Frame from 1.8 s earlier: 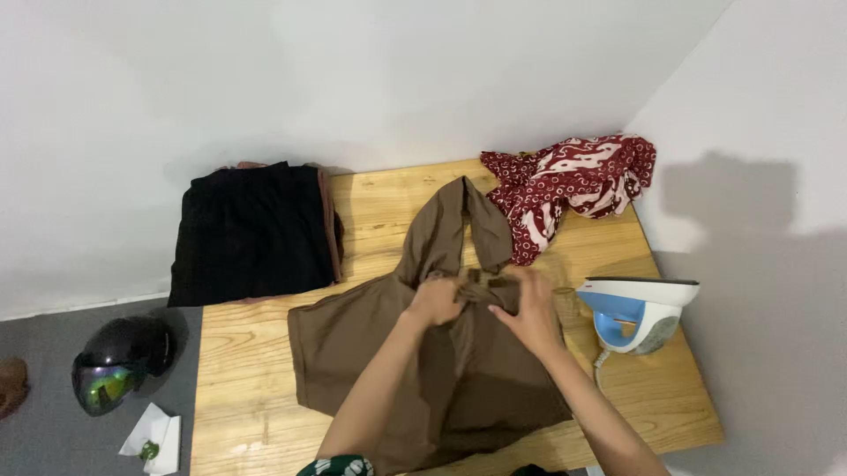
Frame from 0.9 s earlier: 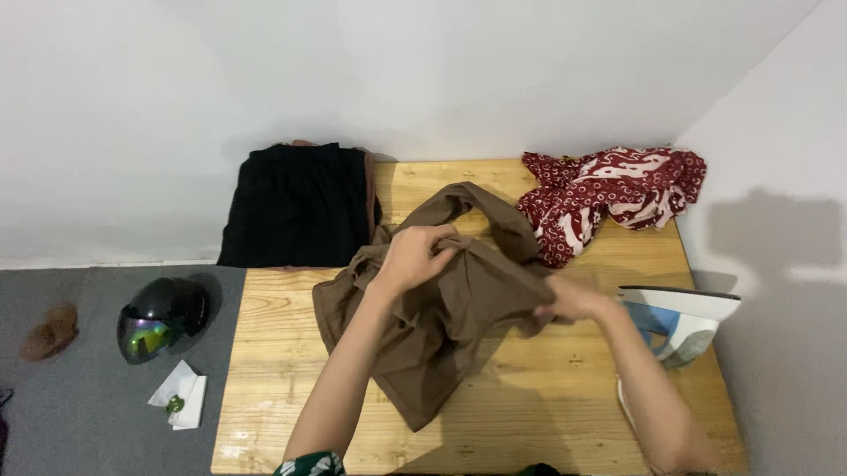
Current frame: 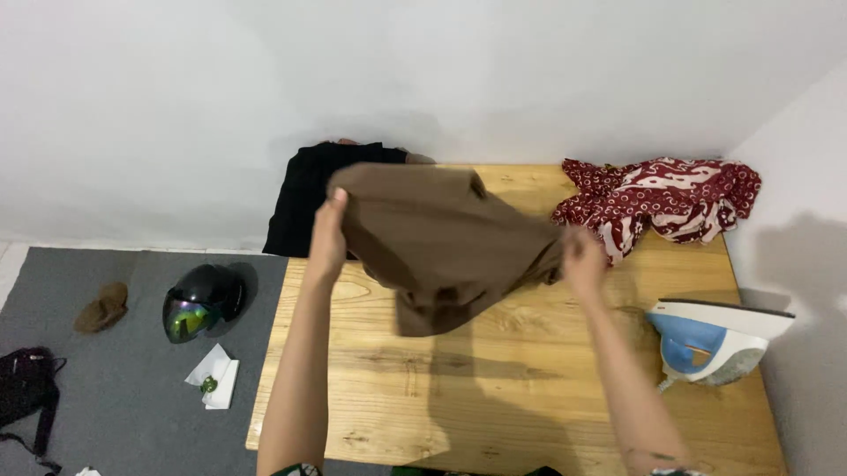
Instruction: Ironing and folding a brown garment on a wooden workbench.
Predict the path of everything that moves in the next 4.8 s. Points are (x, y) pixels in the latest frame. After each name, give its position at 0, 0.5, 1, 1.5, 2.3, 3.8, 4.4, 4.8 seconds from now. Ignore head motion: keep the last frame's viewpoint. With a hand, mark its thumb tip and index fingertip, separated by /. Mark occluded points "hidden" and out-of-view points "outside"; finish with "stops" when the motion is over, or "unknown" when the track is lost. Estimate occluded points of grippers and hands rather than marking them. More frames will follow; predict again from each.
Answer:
brown long-sleeved garment: (439, 241) (449, 291) (493, 325) (497, 334) (490, 305) (466, 357) (481, 368) (486, 370)
left hand: (338, 192)/(359, 193) (267, 262)/(277, 229) (407, 264)/(383, 233) (459, 351)/(470, 311) (439, 334)/(431, 312) (374, 293)/(363, 291) (389, 312)/(410, 322) (432, 338)/(435, 321)
right hand: (569, 236)/(565, 231) (827, 232)/(805, 231) (575, 236)/(600, 223) (507, 248)/(510, 230) (468, 146)/(471, 131) (500, 315)/(507, 282) (453, 322)/(461, 299) (464, 285)/(465, 283)

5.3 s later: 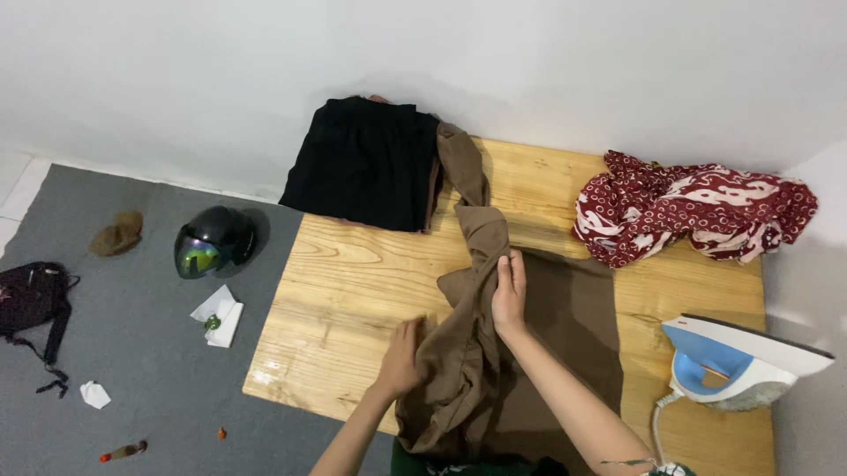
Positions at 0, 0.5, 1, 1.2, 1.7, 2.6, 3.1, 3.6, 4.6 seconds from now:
brown long-sleeved garment: (503, 350) (482, 361) (470, 352) (474, 347) (474, 342) (480, 328) (499, 326) (496, 320) (498, 332)
blue and white iron: (741, 360) (741, 360) (741, 360) (741, 360) (741, 360) (741, 360) (741, 360) (741, 360) (712, 310)
left hand: (434, 359)/(425, 318) (417, 444)/(428, 424) (401, 270)/(371, 247) (397, 271)/(372, 253) (399, 282)/(396, 275) (452, 249)/(444, 220) (460, 270)/(456, 256) (473, 279)/(454, 229) (428, 283)/(419, 249)
right hand: (503, 258)/(496, 262) (498, 258)/(496, 255) (501, 284)/(517, 260) (528, 293)/(554, 269) (527, 301)/(549, 276) (543, 299)/(566, 265) (565, 281)/(594, 262) (542, 279)/(574, 248) (698, 324)/(733, 333)

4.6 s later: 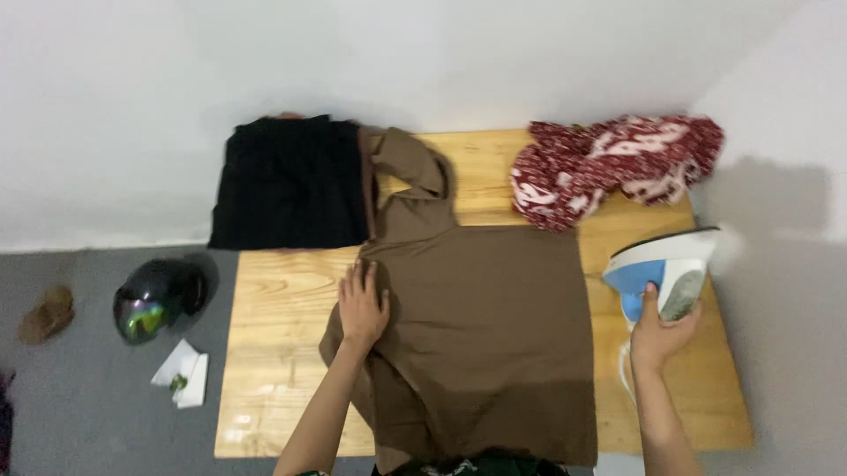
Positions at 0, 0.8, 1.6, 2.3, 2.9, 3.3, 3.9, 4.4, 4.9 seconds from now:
brown long-sleeved garment: (470, 331) (468, 338) (462, 333) (462, 333) (458, 344) (460, 342) (452, 340) stops
blue and white iron: (662, 271) (416, 285) (495, 287) (533, 293) (453, 320) (477, 326) (545, 290) (469, 292) (506, 294)
left hand: (391, 295)/(376, 263) (349, 299)/(342, 307) (397, 276)/(381, 250) (384, 290)/(373, 264) (322, 315)/(316, 313) (324, 316)/(318, 320) (314, 322)/(308, 327) (387, 295)/(361, 268) (371, 293)/(362, 265)
right hand: (652, 286)/(684, 288) (393, 295)/(401, 255) (472, 274)/(494, 252) (509, 284)/(531, 259) (433, 334)/(435, 295) (464, 346)/(458, 301) (522, 284)/(547, 255) (447, 292)/(460, 266) (487, 290)/(497, 263)

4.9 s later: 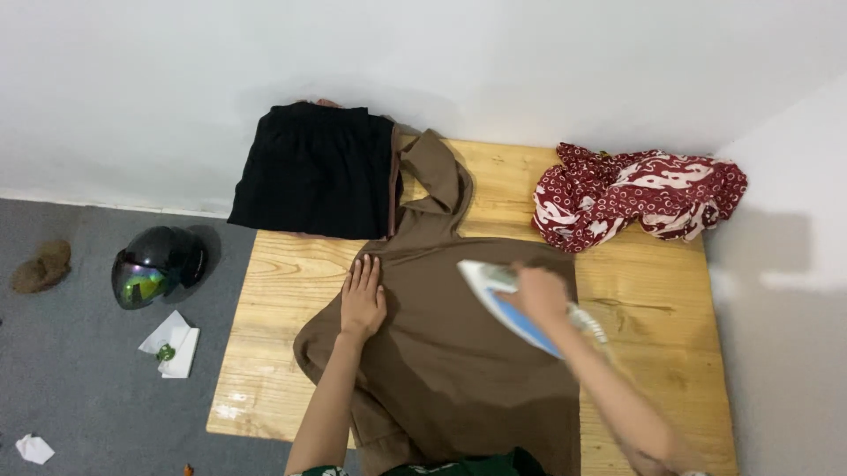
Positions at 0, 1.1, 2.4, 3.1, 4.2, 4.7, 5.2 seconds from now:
brown long-sleeved garment: (453, 344) (453, 344) (453, 344) (467, 314) (462, 335) stops
blue and white iron: (516, 304) (574, 316) (695, 295) stops
left hand: (379, 286)/(374, 257) (436, 286)/(409, 252) (547, 311)/(541, 274) (401, 262)/(385, 249) (433, 206)/(441, 204) (428, 210)/(451, 212) (425, 202)/(440, 200)
right hand: (497, 298)/(510, 272) (549, 300)/(577, 283) (572, 309)/(579, 283) (428, 185)/(432, 153) (470, 215)/(474, 206) (474, 218)/(472, 207) (470, 209)/(478, 219)

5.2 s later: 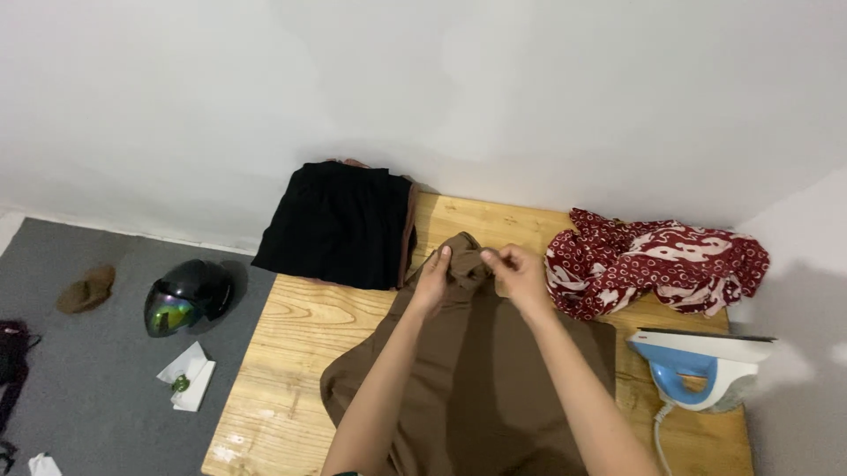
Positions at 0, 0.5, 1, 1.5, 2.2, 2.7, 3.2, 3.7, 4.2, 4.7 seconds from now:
brown long-sleeved garment: (470, 381) (479, 382) (487, 371) (489, 366) (491, 388) (488, 399) (486, 396) (485, 412) stops
left hand: (445, 246)/(460, 245) (465, 321)/(448, 285) (468, 308)/(448, 277) (442, 293)/(445, 267) (409, 307)/(401, 280) (422, 315)/(425, 287) (410, 279)/(417, 262) (401, 327)/(407, 318) (397, 335)/(418, 305) (397, 320)/(415, 308)
right hand: (487, 255)/(494, 265) (528, 177)/(531, 183) (622, 152)/(619, 159) (763, 230)/(751, 237) (787, 451)/(790, 446) (534, 373)/(522, 355) (606, 315)/(603, 312) (606, 375)/(605, 369) (508, 396)/(506, 370) (578, 442)/(576, 430)

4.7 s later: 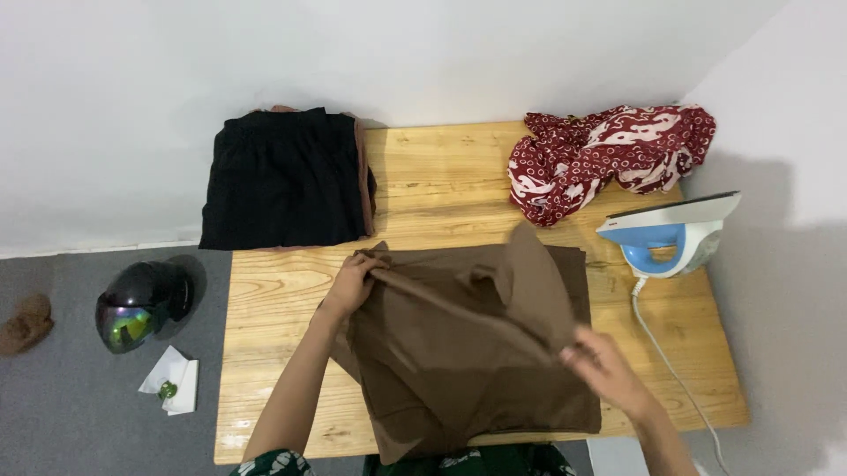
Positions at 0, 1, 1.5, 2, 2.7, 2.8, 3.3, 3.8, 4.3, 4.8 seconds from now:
brown long-sleeved garment: (470, 344) (464, 347) (460, 344) (457, 344) (470, 321) (467, 317) (466, 319) (468, 327) (460, 321) (468, 325)
blue and white iron: (671, 233) (671, 233) (671, 233) (671, 233) (671, 233) (671, 233) (670, 220) (474, 238) (481, 235) (520, 245)
left hand: (370, 281)/(385, 265) (353, 257)/(359, 245) (388, 287)/(395, 275) (374, 312)/(371, 300) (453, 291)/(435, 224) (445, 278)/(436, 231) (374, 260)/(344, 255) (369, 268)/(356, 263) (355, 268)/(342, 259) (358, 265)/(363, 257)
right hand: (564, 352)/(561, 342) (555, 297)/(551, 279) (567, 275)/(558, 255) (551, 272)/(560, 232) (502, 245)/(528, 208) (507, 245)/(533, 209) (660, 242)/(687, 233) (471, 259)/(476, 224) (477, 253)/(483, 216) (505, 263)/(505, 233)

